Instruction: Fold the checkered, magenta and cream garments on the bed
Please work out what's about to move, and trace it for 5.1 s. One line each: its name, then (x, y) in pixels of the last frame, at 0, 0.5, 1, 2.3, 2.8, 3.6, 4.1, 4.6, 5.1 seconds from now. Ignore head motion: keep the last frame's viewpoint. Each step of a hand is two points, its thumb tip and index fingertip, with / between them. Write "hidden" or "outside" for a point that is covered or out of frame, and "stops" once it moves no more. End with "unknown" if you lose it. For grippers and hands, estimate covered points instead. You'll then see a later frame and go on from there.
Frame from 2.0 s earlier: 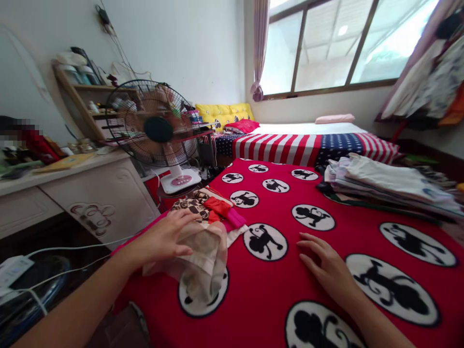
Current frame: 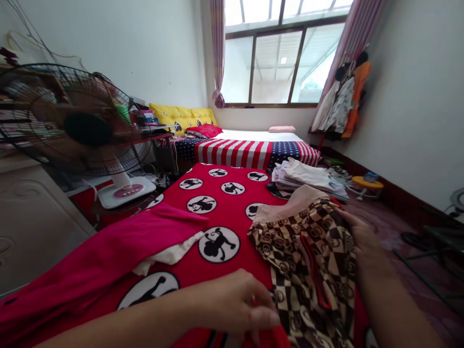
brown checkered and red top with sheer collar: (308, 261) (301, 252) (258, 262) (236, 222) (238, 227) (250, 242) (257, 247) (255, 241) (250, 229)
left hand: (280, 324)/(278, 331) (284, 251)/(280, 247) (181, 203)/(182, 200) (208, 235)/(230, 228) (202, 257)/(222, 260) (235, 234)/(241, 221) (247, 241)/(245, 224) (247, 240)/(245, 224) (245, 237)/(244, 222)

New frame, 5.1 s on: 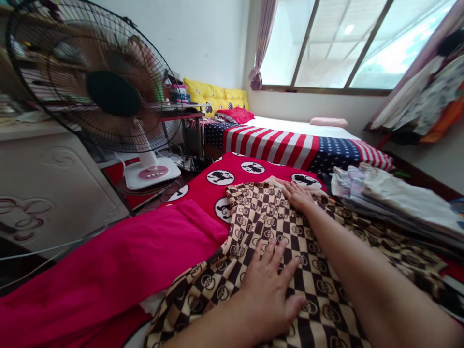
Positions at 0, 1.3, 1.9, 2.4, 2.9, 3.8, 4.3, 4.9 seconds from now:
brown checkered and red top with sheer collar: (290, 253) (290, 282) (314, 313) (304, 296) (323, 286) (313, 271) (315, 270) (320, 338)
left hand: (314, 302)/(302, 261) (229, 224)/(223, 210) (186, 331)/(198, 304) unknown
right hand: (282, 189)/(285, 183) outside/(381, 322) unknown

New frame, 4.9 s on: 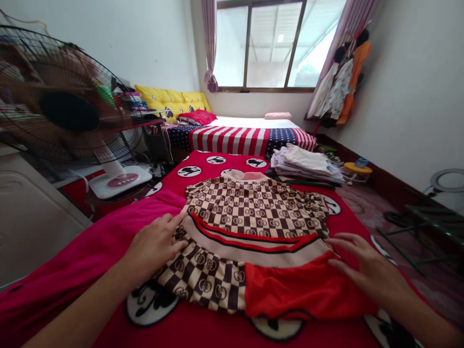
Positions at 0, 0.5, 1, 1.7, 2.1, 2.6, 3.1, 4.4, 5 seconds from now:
brown checkered and red top with sheer collar: (255, 237) (255, 237) (256, 237) (256, 232) (256, 232) (256, 232) (248, 230) (238, 225) (246, 230)
left hand: (184, 240)/(188, 215) (216, 231)/(218, 234) (214, 234)/(214, 236) (232, 234)/(238, 234) (239, 261)/(241, 233) (238, 265)/(241, 234) (175, 240)/(167, 237) (187, 265)/(193, 251) (193, 265)/(200, 245)
right hand: (328, 259)/(321, 244) (304, 246)/(304, 246) (305, 247)/(308, 250) (293, 240)/(286, 229) (295, 260)/(298, 232) (293, 257)/(293, 231) (238, 210)/(236, 209) (202, 198)/(206, 193) (217, 192)/(226, 198)

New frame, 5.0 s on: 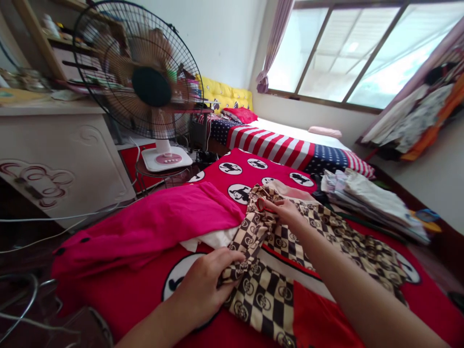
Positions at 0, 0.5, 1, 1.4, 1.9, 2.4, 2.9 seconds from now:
brown checkered and red top with sheer collar: (297, 261) (305, 262) (317, 268) (319, 270) (319, 274) (306, 253) (303, 252)
left hand: (235, 280)/(247, 261) (260, 282)/(277, 268) (298, 308)/(320, 297) outside/(324, 311) (304, 290)/(293, 251) (310, 293)/(294, 251) (306, 292)/(295, 249)
right hand: (264, 202)/(271, 211) (289, 193)/(286, 192) (301, 212)/(307, 212) (307, 218)/(314, 208) (288, 230)/(289, 221) (266, 188)/(266, 186) (269, 185)/(270, 185)

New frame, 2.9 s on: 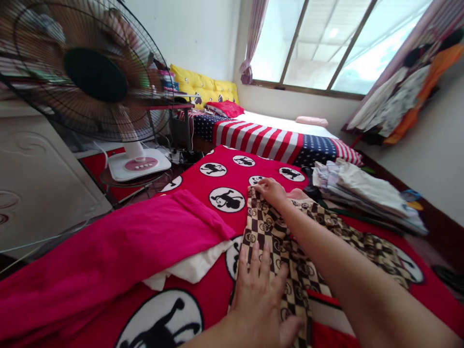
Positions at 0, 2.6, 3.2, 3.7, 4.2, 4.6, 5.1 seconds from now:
brown checkered and red top with sheer collar: (299, 266) (302, 279) (299, 283) (291, 283) (295, 279) (293, 275) (291, 272)
left hand: (305, 323)/(290, 264) outside outside outside (300, 227)/(301, 209) (290, 219)/(293, 217) (283, 217)/(286, 210)
right hand: (257, 185)/(259, 184) (395, 271)/(400, 266) (339, 213)/(339, 212) (335, 222)/(328, 217) (338, 230)/(330, 214) (319, 213)/(321, 215) (329, 219)/(323, 213)

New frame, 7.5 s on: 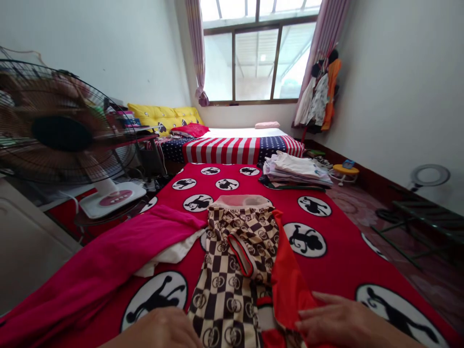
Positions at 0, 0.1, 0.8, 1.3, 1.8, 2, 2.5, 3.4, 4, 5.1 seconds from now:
brown checkered and red top with sheer collar: hidden (242, 272) (246, 226) (247, 226) (247, 226) (247, 226) (247, 226) (239, 214) (260, 247) hidden

